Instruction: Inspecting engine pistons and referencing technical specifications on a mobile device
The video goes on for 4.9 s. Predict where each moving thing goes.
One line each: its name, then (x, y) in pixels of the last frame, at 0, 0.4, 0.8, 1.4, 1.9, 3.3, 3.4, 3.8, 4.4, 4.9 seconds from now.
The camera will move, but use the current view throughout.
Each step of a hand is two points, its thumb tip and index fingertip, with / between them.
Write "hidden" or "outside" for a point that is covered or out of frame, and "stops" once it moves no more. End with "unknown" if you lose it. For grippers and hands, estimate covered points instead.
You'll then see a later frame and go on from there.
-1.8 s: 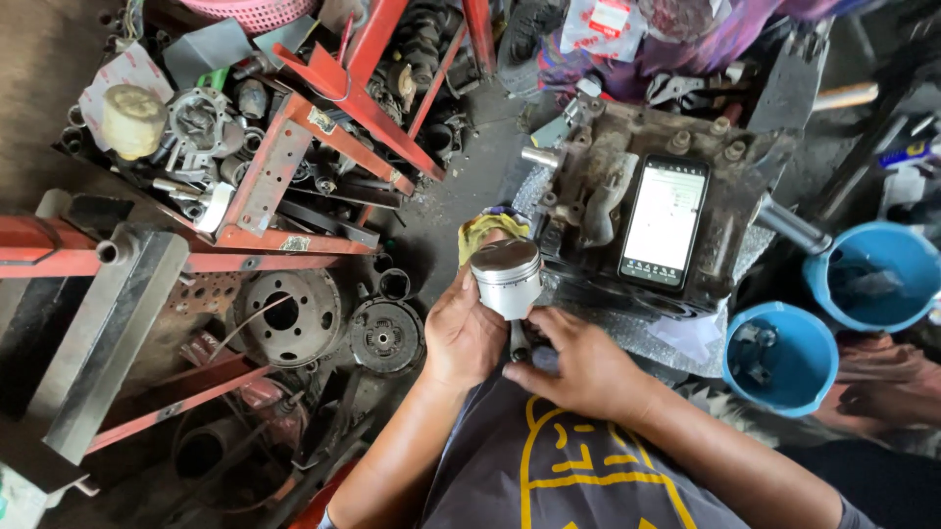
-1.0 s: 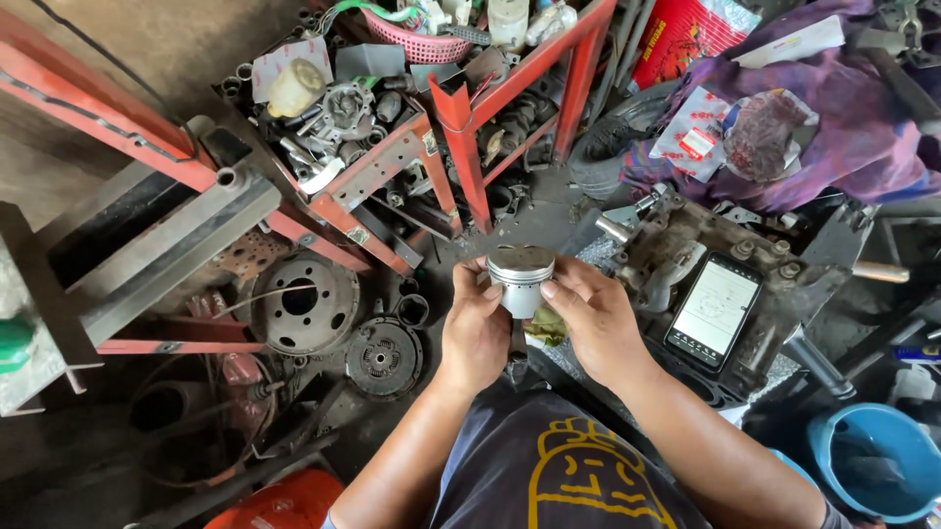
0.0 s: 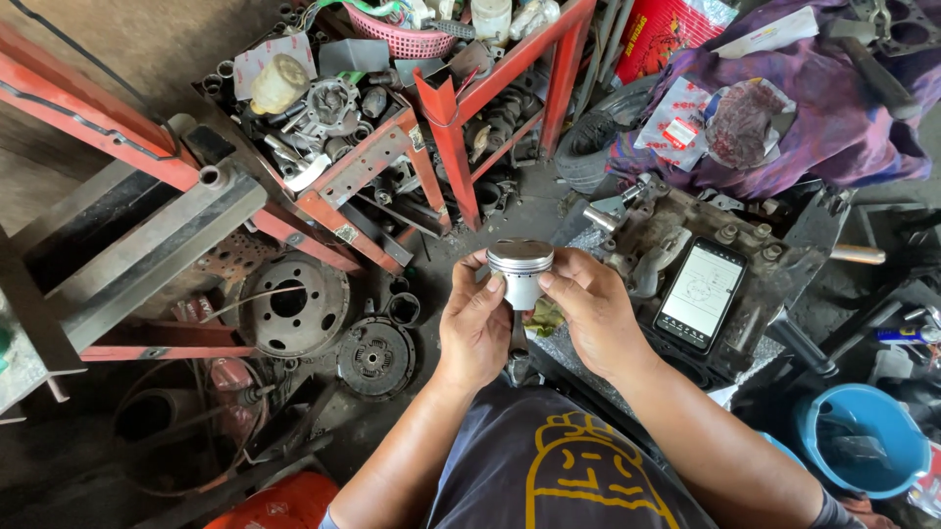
silver piston with connecting rod: (520, 278) (520, 282) (519, 287) (526, 291) (531, 294) (553, 308) (553, 309) (548, 312) (540, 321) (544, 319)
left hand: (499, 276)/(493, 254) (498, 281)/(492, 259) (498, 287)/(492, 263) (504, 290)/(497, 268) (508, 292)/(499, 270) (535, 308)/(526, 282) (542, 313)/(529, 284) (541, 314)/(534, 287) (515, 317)/(539, 308) (525, 317)/(537, 307)
right hand: (535, 277)/(524, 254) (536, 283)/(525, 262) (534, 288)/(525, 263) (542, 296)/(533, 271) (551, 297)/(540, 273) (565, 316)/(561, 283) (567, 319)/(563, 284) (563, 328)/(563, 294) (567, 328)/(567, 303) (569, 322)/(571, 300)

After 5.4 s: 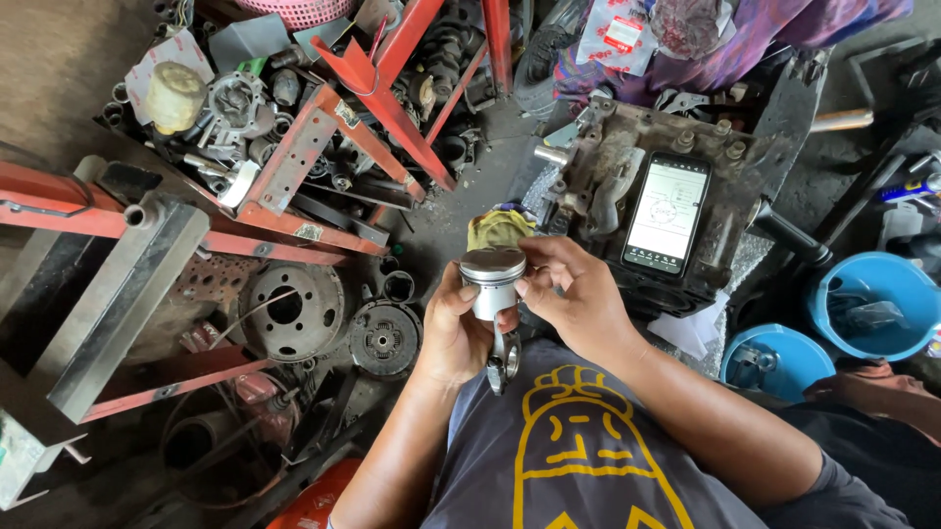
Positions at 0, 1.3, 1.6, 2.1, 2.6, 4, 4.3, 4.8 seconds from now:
left hand: (476, 292)/(483, 271) (489, 295)/(495, 265) (486, 294)/(494, 269) (478, 295)/(492, 270) (466, 308)/(489, 266) (487, 286)/(485, 256) (491, 290)/(485, 260) (488, 298)/(476, 268)
right hand: (514, 283)/(515, 251) (537, 289)/(536, 242) (536, 288)/(534, 242) (534, 289)/(532, 241) (527, 307)/(533, 247) (519, 287)/(522, 234) (526, 285)/(525, 232) (509, 294)/(513, 234)

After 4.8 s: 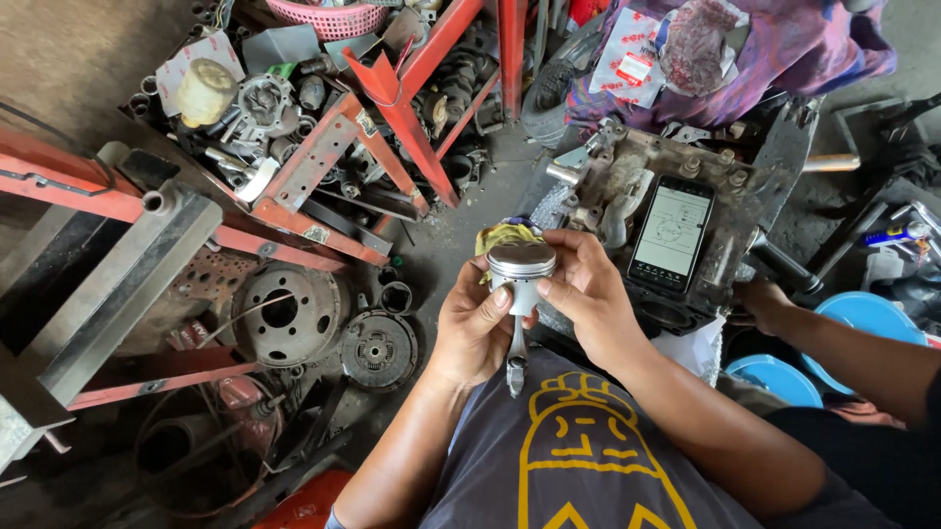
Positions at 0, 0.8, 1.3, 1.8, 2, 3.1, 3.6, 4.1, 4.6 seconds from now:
silver piston with connecting rod: (520, 282) (518, 285) (516, 283) (511, 287) (508, 289) (510, 288) (510, 290) (504, 296) (493, 304)
left hand: (509, 292)/(497, 265) (506, 297)/(496, 262) (504, 292)/(497, 262) (498, 295)/(491, 263) (497, 299)/(488, 264) (498, 297)/(487, 262) (493, 297)/(484, 263) (490, 306)/(483, 271) (484, 311)/(477, 277)
right hand: (532, 287)/(537, 232) (529, 292)/(535, 236) (530, 288)/(537, 237) (521, 291)/(527, 239) (518, 293)/(525, 239) (523, 294)/(523, 233) (528, 290)/(523, 233) (518, 303)/(507, 240) (521, 304)/(516, 241)

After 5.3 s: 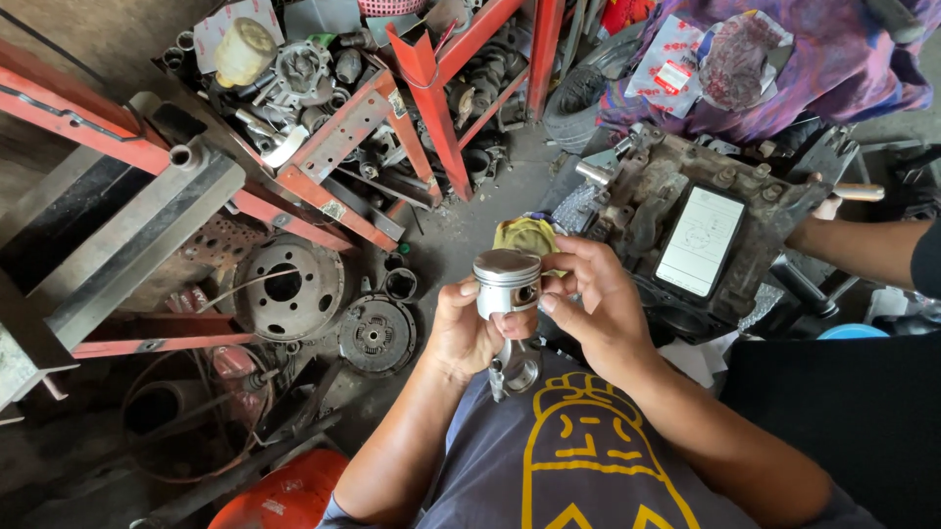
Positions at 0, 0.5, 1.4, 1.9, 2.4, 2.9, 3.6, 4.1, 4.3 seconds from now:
silver piston with connecting rod: (507, 291) (508, 288) (515, 270) (517, 267) (517, 265) (517, 264) (516, 264) (521, 261) (522, 260)
left hand: (475, 289)/(520, 270) (480, 295)/(515, 271) (504, 286)/(501, 230) (512, 283)/(503, 227) (512, 282)/(503, 223) (511, 281)/(502, 219) (511, 281)/(502, 223) (516, 278)/(505, 221) (517, 276)/(506, 219)
right hand: (542, 302)/(558, 235) (544, 300)/(555, 272) (552, 300)/(549, 276) (558, 280)/(550, 270) stops

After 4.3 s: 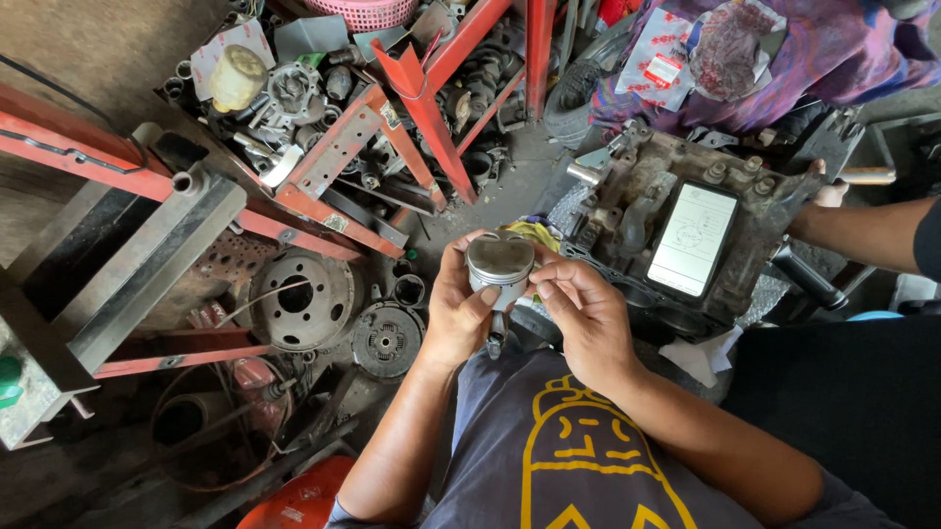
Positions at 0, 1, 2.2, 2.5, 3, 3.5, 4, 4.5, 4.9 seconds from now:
silver piston with connecting rod: (500, 273) (503, 290) (478, 310) (474, 309) (495, 289) (498, 272) (501, 279) (502, 293) (500, 300)
left hand: (496, 289)/(485, 231) (474, 288)/(514, 270) (436, 312)/(520, 273) (434, 310)/(517, 272) (490, 304)/(494, 269) (521, 296)/(485, 253) (530, 298)/(476, 244) (524, 315)/(463, 253) (524, 328)/(459, 269)
right hand: (536, 286)/(530, 281) (539, 299)/(542, 269) (529, 288)/(518, 281) (520, 291)/(508, 284) (524, 277)/(515, 255) (521, 288)/(520, 240) (526, 293)/(524, 247) (523, 324)/(515, 241) (528, 333)/(520, 253)

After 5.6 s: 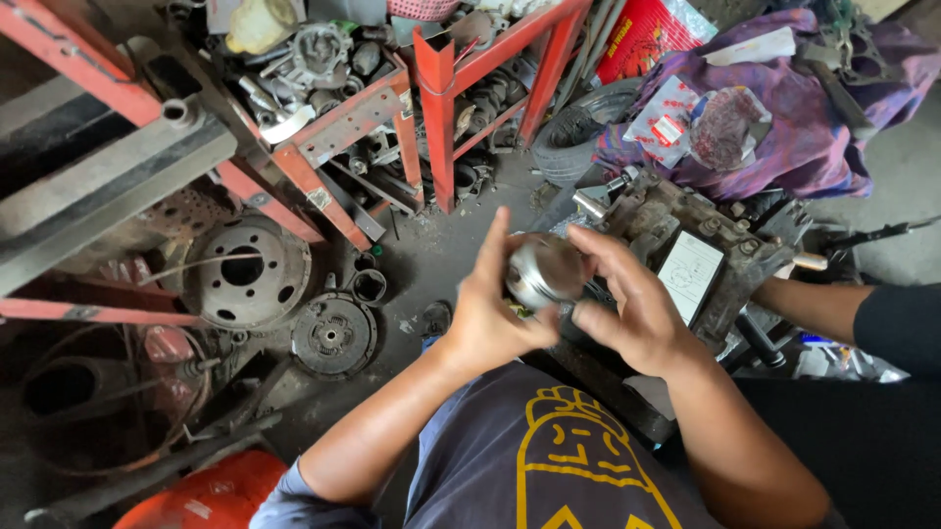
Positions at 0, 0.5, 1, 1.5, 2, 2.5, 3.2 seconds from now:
left hand: (557, 306)/(504, 215) (531, 277)/(543, 264) (539, 275)/(546, 264) (553, 275)/(546, 252) (546, 286)/(534, 245) (540, 284)/(539, 266) (524, 295)/(550, 281)
right hand: (574, 311)/(576, 231) (576, 285)/(581, 246) (569, 282)/(582, 241) (563, 282)/(578, 237) (557, 287)/(571, 242) (570, 288)/(579, 241) (584, 291)/(585, 243)

